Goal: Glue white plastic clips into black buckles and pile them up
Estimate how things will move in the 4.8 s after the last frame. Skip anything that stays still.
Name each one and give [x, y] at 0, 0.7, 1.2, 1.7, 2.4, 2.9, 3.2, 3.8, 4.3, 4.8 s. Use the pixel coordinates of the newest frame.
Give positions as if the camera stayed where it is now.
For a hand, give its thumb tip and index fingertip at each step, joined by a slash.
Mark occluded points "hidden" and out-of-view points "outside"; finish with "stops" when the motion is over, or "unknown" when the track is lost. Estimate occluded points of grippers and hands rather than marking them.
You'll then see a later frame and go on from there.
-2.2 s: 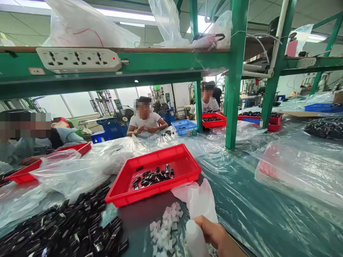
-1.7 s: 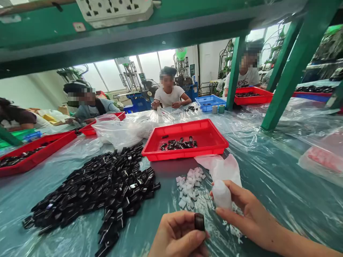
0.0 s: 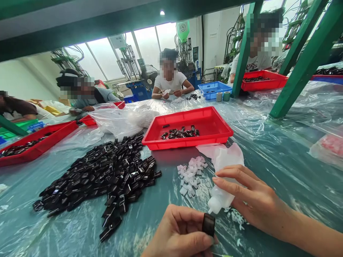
translucent white glue bottle: [222, 195] [225, 200] [227, 202] [227, 202] [230, 205] [228, 205] [229, 206] [227, 206] [225, 190] [249, 147]
black plastic buckle: [209, 225] [211, 229] [212, 232] [216, 235] [215, 237] [217, 239] [216, 239] [217, 239] [211, 227] [203, 215]
left hand: [219, 240]/[219, 240] [222, 245]/[222, 248] [222, 247]/[224, 250] [224, 252]/[228, 254] [224, 256]/outside outside outside outside [221, 241]/[222, 239] [213, 219]/[212, 221]
right hand: [234, 187]/[215, 184] [235, 195]/[218, 192] [234, 197]/[218, 196] [239, 201]/[219, 198] [236, 200]/[221, 200] [233, 197]/[219, 197] [234, 197]/[221, 199] [236, 198]/[220, 198] [232, 185]/[217, 178] [236, 153]/[237, 147]

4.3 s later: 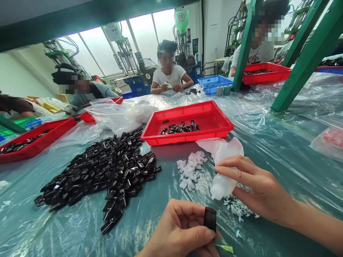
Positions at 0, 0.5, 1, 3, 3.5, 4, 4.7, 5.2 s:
translucent white glue bottle: [224, 183] [249, 141] stops
black plastic buckle: [210, 219] [203, 208] [197, 202] hidden hidden [200, 205] [199, 208] [199, 209]
left hand: [220, 233]/[221, 231] [213, 212]/[211, 214] [206, 201]/[202, 202] unknown
right hand: [232, 178]/[216, 172] [236, 146]/[237, 141] [240, 137]/[247, 132] [201, 187]/[191, 175] unknown

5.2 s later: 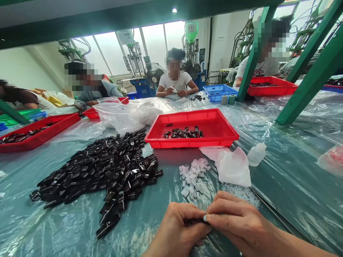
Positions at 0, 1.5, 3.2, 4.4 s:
black plastic buckle: [203, 221] [211, 225] [207, 218] [201, 212]
small white plastic clip: [206, 218] [213, 220] [205, 207] [194, 203]
left hand: [214, 224]/[218, 236] [218, 234]/[220, 243] [219, 216]/[207, 199] [209, 209]/[201, 202]
right hand: [215, 225]/[206, 232] [217, 214]/[219, 227] [223, 186]/[220, 193] [220, 209]/[209, 209]

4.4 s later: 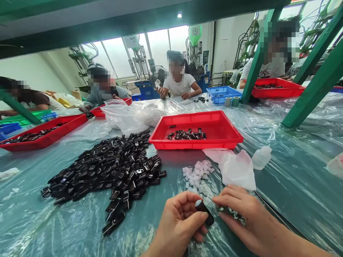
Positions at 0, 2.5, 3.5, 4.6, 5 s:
black plastic buckle: hidden hidden [172, 184] [206, 210] [202, 205]
left hand: [213, 211]/[205, 203] [183, 129]/[181, 130] [174, 184]/[175, 188] [214, 210]/[208, 211] [209, 205]/[204, 205]
right hand: [224, 212]/[213, 211] [219, 226]/[201, 216] [222, 224]/[206, 209] [244, 172]/[257, 148] [248, 150]/[250, 149]

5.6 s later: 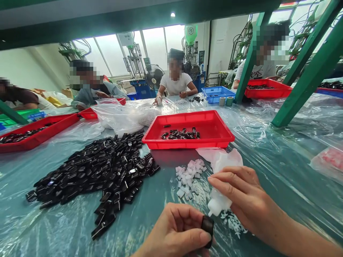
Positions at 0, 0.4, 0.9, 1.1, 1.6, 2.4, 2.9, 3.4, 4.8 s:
translucent white glue bottle: [221, 198] [221, 202] [223, 206] [223, 208] [221, 206] [225, 210] [223, 205] [230, 175] [253, 151]
black plastic buckle: [207, 230] [209, 234] [209, 235] [209, 236] [211, 237] [211, 240] [212, 235] [203, 222] [202, 219]
left hand: [213, 237]/[210, 232] [217, 239]/[212, 234] [216, 239]/[211, 236] [215, 239]/[212, 238] [218, 242]/[213, 241] [216, 246]/[216, 245] [216, 244]/[211, 239] [211, 226]/[205, 219] [203, 224]/[206, 219]
right hand: [230, 187]/[210, 182] [230, 199]/[210, 192] [230, 200]/[212, 196] [231, 201]/[212, 200] [232, 204]/[210, 198] [230, 204]/[213, 203] [233, 205]/[209, 199] [227, 173]/[219, 160] [205, 195]/[203, 205]

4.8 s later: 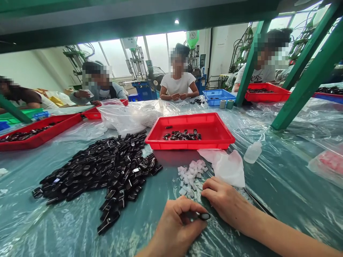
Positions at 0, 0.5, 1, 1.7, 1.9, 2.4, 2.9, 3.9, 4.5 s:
black plastic buckle: [204, 216] [206, 216] [206, 218] [203, 214] [204, 215] [203, 213] [205, 216] [211, 227] [183, 177]
small white plastic clip: hidden [209, 201] [207, 210] [203, 207] [203, 208] hidden hidden hidden hidden
left hand: [205, 221]/[208, 216] [211, 225]/[209, 222] [211, 228]/[211, 226] [210, 222]/[208, 221] [210, 222]/[208, 224] [203, 201]/[204, 218] [212, 215]/[207, 217] [216, 230]/[221, 242] [189, 175]/[188, 179]
right hand: [207, 194]/[205, 204] [210, 203]/[206, 198] [211, 210]/[208, 216] [209, 215]/[202, 222] [211, 213]/[203, 223] [215, 201]/[219, 214] [216, 197]/[220, 208] [215, 227]/[219, 226] [211, 185]/[209, 194]

